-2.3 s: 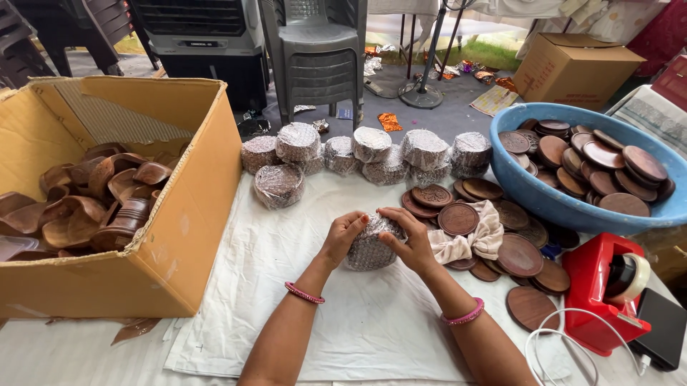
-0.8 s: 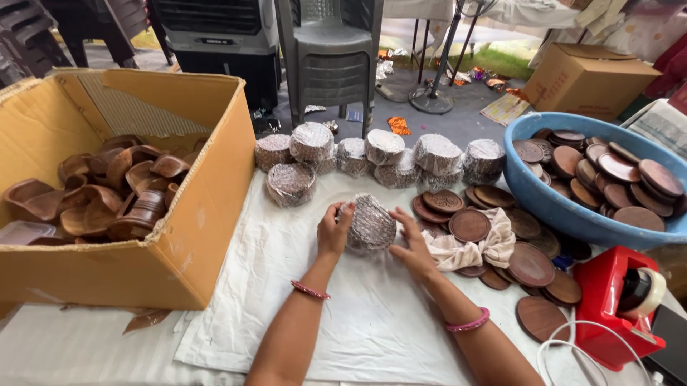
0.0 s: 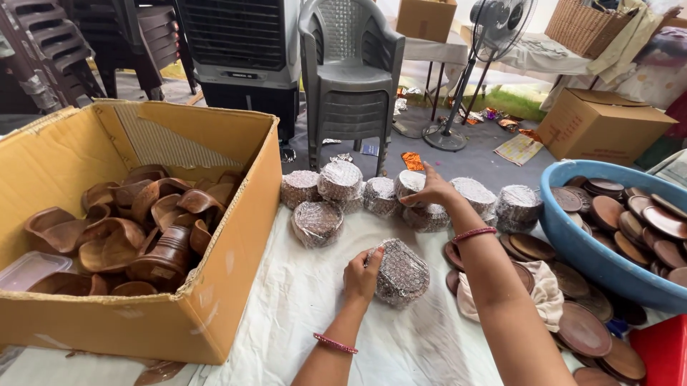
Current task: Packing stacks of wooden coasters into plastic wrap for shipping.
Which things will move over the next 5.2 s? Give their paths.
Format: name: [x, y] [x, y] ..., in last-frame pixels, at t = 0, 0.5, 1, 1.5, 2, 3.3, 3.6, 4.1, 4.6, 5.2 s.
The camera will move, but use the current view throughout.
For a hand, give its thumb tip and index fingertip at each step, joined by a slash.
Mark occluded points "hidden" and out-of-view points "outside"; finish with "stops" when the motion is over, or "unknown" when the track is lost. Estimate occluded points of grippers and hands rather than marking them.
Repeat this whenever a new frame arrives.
bubble-wrapped coaster stack: [399, 272] [400, 273] [398, 270] [398, 284] [396, 285] [414, 269] [415, 270] [414, 269] [414, 265] [410, 269]
left hand: [380, 249]/[377, 251] [380, 248]/[377, 251] [379, 247]/[375, 249] [380, 250]/[377, 254] [381, 255]/[381, 263] [392, 267]/[385, 268] stops
right hand: [403, 202]/[427, 161] [407, 214]/[425, 180] [413, 221]/[420, 219] [331, 251]/[306, 205] [338, 229]/[286, 227] [310, 181]/[306, 187] [310, 185]/[312, 191] [306, 185]/[297, 177] [307, 186]/[304, 190] [325, 199]/[354, 159]

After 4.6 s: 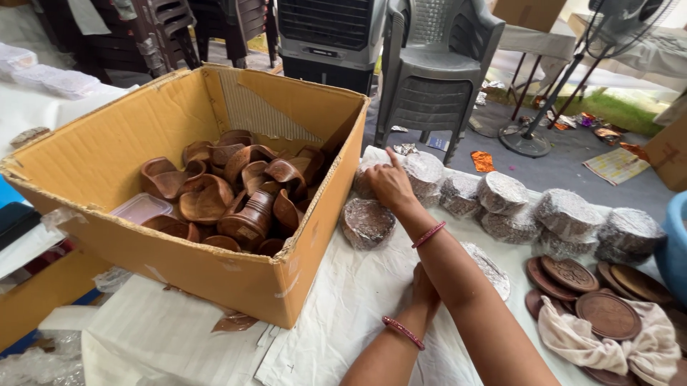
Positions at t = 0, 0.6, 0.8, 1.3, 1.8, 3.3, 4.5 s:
bubble-wrapped coaster stack: [484, 274] [479, 278] [477, 279] [473, 282] [471, 290] [472, 223] [447, 175]
bubble-wrapped coaster stack: [423, 172] [418, 175] [421, 173] [427, 208] [416, 223] stops
left hand: [453, 270]/[445, 271] [457, 273]/[449, 267] [456, 266]/[450, 262] [459, 255]/[449, 262] [458, 253]/[452, 265] [431, 241]/[433, 230] [446, 241]/[454, 244]
right hand: [382, 172]/[378, 175] [397, 188]/[435, 150] [402, 190]/[437, 149] [427, 238]/[434, 182] [413, 249]/[421, 196] [502, 233]/[500, 237] [475, 170]/[478, 175]

